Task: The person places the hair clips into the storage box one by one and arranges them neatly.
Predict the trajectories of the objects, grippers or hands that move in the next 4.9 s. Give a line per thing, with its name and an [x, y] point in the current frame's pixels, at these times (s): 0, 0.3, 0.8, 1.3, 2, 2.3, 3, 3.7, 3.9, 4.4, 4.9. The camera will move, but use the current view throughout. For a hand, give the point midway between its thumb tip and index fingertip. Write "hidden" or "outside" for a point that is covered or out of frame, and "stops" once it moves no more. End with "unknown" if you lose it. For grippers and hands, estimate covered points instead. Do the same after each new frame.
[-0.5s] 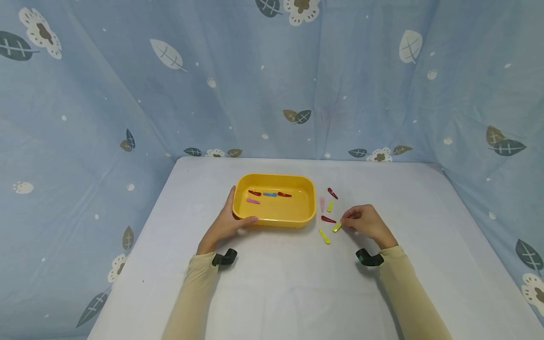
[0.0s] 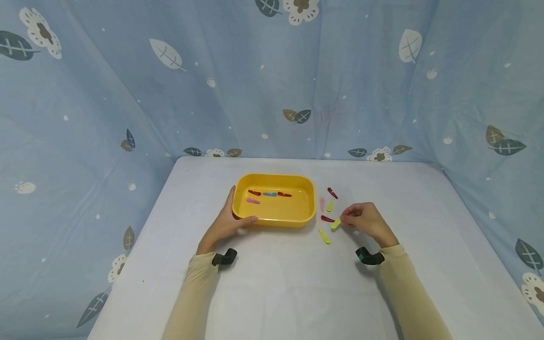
yellow hair clip: [337, 224] [335, 221] [331, 214] [326, 206] [316, 196] [309, 191] [299, 186] [285, 183] [283, 183] [277, 184] [273, 186]
right hand: [341, 219] [340, 216] [337, 210] [331, 202] [322, 193] [317, 188] [305, 183] [291, 181] [289, 181] [283, 184] [278, 185]

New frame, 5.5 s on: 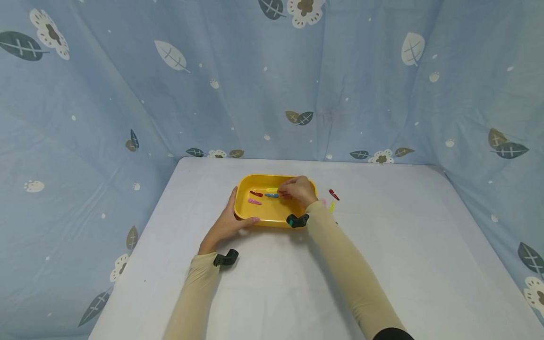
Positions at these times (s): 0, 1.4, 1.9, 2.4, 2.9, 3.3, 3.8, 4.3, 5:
right hand: [277, 189] [273, 199] [272, 200] [272, 201] [272, 201] [276, 193] [295, 182] [325, 182] [338, 201]

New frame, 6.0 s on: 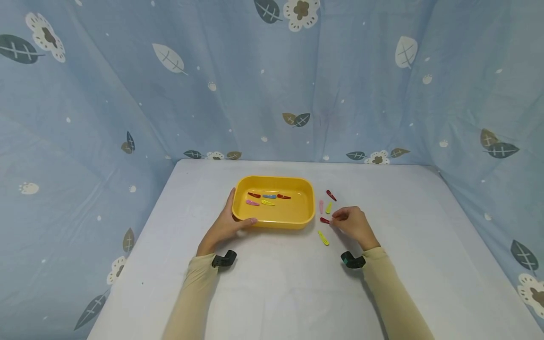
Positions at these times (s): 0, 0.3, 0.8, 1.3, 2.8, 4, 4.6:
dark red hair clip: [326, 221] [327, 221] [326, 221] [326, 219] [327, 219] [324, 204] [321, 195]
right hand: [331, 222] [330, 223] [330, 224] [326, 219] [328, 216] [330, 202] [326, 194]

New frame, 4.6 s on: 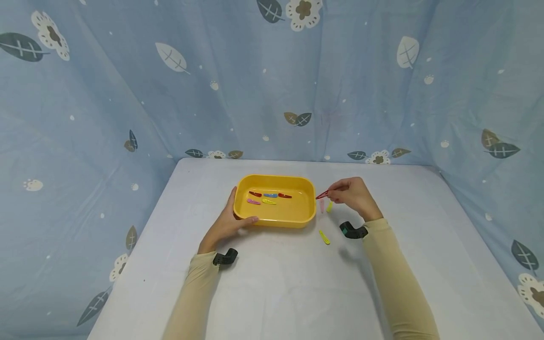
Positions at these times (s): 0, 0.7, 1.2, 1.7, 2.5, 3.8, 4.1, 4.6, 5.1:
dark red hair clip: [322, 195] [314, 190] [307, 186] [302, 185] [291, 185] [287, 191] [286, 193] [285, 198] [284, 200]
right hand: [327, 193] [319, 187] [312, 184] [306, 182] [295, 184] [287, 190] [287, 191] [287, 193] [288, 197]

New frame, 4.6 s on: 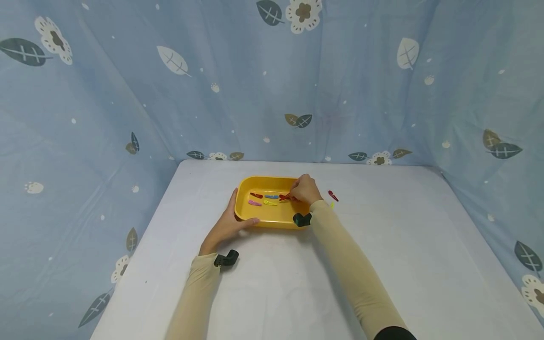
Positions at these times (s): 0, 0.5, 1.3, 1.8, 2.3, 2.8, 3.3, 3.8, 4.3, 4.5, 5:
right hand: [288, 195] [288, 198] [289, 202] [289, 203] [289, 204] [289, 201] [297, 184] [329, 180] [329, 192] [325, 197] [321, 203]

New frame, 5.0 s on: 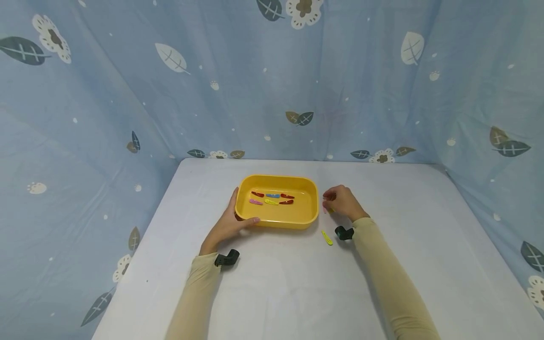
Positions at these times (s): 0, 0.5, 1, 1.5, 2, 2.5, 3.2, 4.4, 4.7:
light pink hair clip: [325, 207] [324, 206] [327, 208] [331, 202] [331, 191] [306, 187] [278, 191] [257, 204] [255, 207]
right hand: [322, 202] [320, 204] [325, 204] [331, 196] [331, 186] [312, 183] [282, 190] [259, 203] [258, 206]

